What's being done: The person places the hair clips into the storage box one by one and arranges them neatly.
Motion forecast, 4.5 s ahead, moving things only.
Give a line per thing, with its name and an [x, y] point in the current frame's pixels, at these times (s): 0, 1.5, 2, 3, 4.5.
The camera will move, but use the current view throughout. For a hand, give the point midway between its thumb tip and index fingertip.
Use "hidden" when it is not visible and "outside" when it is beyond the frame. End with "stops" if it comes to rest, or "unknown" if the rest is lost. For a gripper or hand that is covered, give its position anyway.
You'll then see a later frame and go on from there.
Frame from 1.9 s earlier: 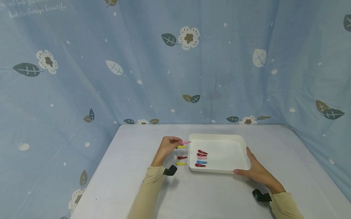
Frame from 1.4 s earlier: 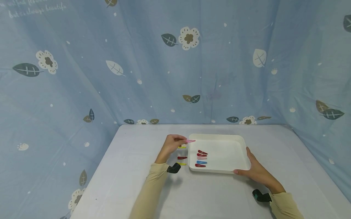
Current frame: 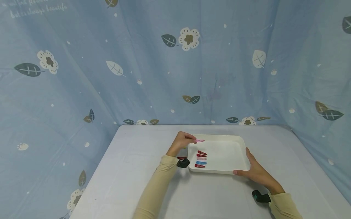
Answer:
pink hair clip: [200, 141] [201, 148] stops
left hand: [195, 141] [198, 148] [198, 148] [197, 146] [174, 144]

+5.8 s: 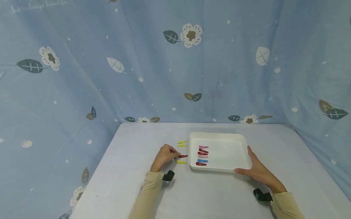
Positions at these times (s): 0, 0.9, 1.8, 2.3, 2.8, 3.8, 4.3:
red hair clip: [183, 156] [183, 156] [181, 152] [183, 148] [186, 144] [193, 137] [197, 135]
left hand: [177, 157] [178, 158] [177, 153] [178, 149] [180, 145] [188, 139] [191, 136]

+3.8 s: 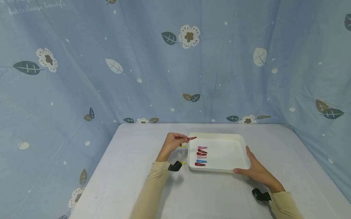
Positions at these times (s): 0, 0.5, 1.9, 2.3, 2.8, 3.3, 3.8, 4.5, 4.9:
red hair clip: [191, 138] [195, 136] [201, 139] [202, 141] [202, 143] stops
left hand: [187, 140] [190, 137] [197, 139] [198, 141] stops

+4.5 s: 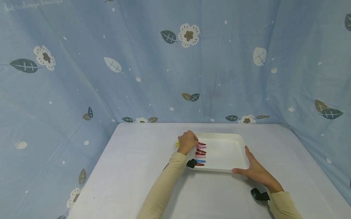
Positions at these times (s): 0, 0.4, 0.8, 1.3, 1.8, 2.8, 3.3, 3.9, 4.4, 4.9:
left hand: [197, 143] [197, 143] [193, 138] [182, 135] [174, 143] [173, 159] [174, 161] stops

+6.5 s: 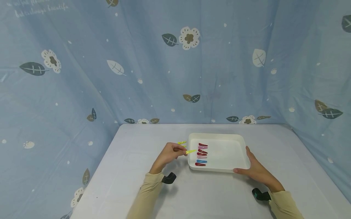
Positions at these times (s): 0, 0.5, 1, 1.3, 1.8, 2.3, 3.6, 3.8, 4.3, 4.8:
yellow hair clip: [190, 151] [198, 151] [204, 153] [208, 154] [212, 157] [214, 160] [214, 165] stops
left hand: [185, 153] [194, 153] [201, 154] [203, 155] [208, 159] [209, 161] [210, 166] [210, 166] [210, 166] [209, 162]

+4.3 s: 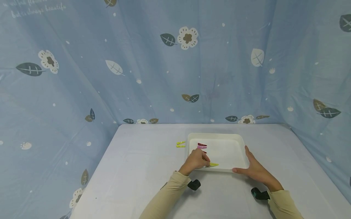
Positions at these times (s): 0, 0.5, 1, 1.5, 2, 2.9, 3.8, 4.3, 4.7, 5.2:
left hand: [209, 166] [208, 162] [197, 149] [179, 139] [174, 140] [175, 145] [177, 148] stops

